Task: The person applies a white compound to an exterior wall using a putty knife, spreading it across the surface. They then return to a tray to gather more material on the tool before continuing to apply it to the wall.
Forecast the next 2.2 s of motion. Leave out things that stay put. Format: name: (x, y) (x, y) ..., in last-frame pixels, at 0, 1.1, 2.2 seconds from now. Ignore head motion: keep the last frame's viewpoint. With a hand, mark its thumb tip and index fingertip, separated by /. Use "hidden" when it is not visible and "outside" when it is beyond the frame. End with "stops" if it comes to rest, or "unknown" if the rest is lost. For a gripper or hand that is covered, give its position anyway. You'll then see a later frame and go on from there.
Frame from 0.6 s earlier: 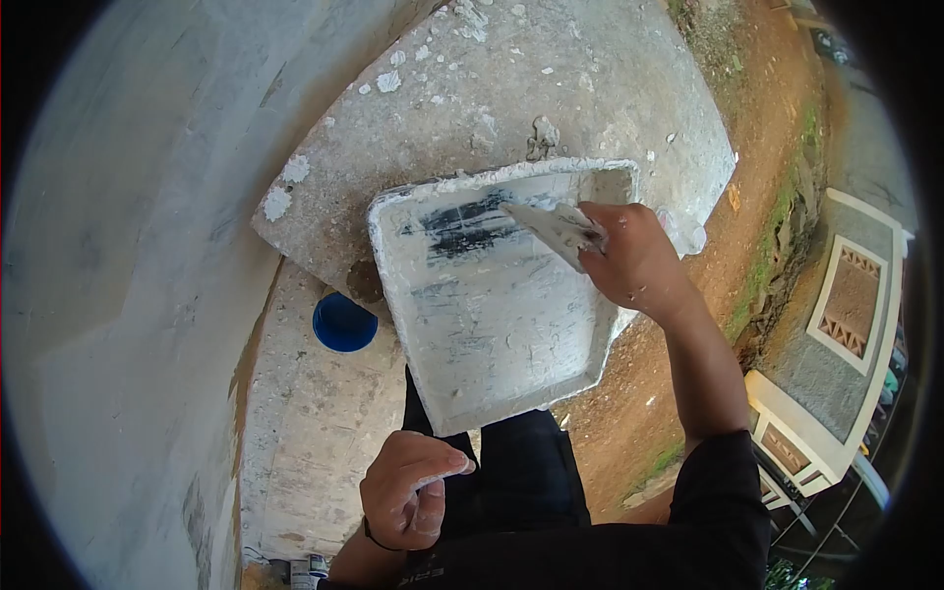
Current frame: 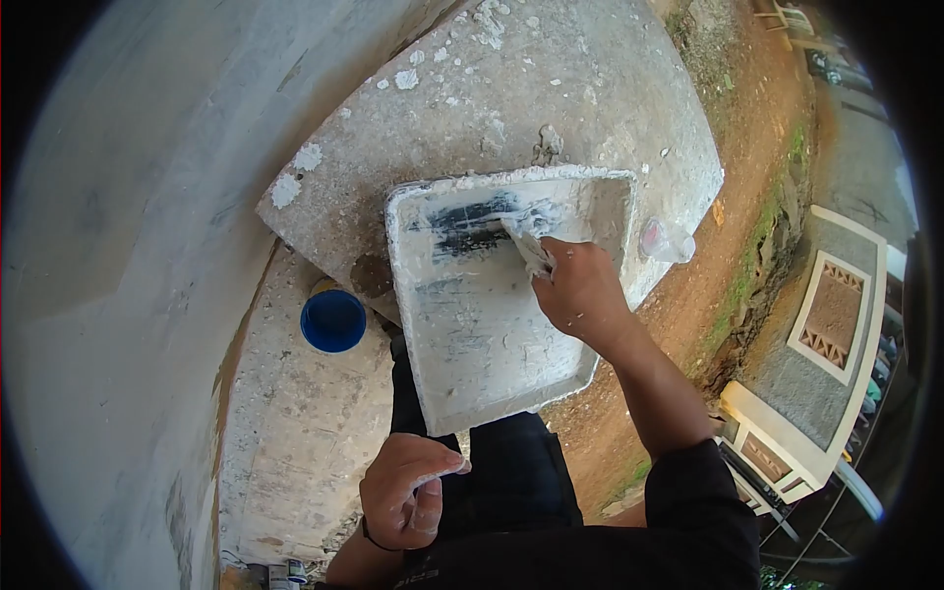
plaster-covered putty knife: (528, 246) (471, 240) (490, 292)
left hand: (433, 477)/(450, 456) (421, 476)/(439, 454) (508, 480)/(522, 463)
right hand: (543, 275)/(543, 260) (494, 263)/(488, 253) (523, 341)/(510, 330)

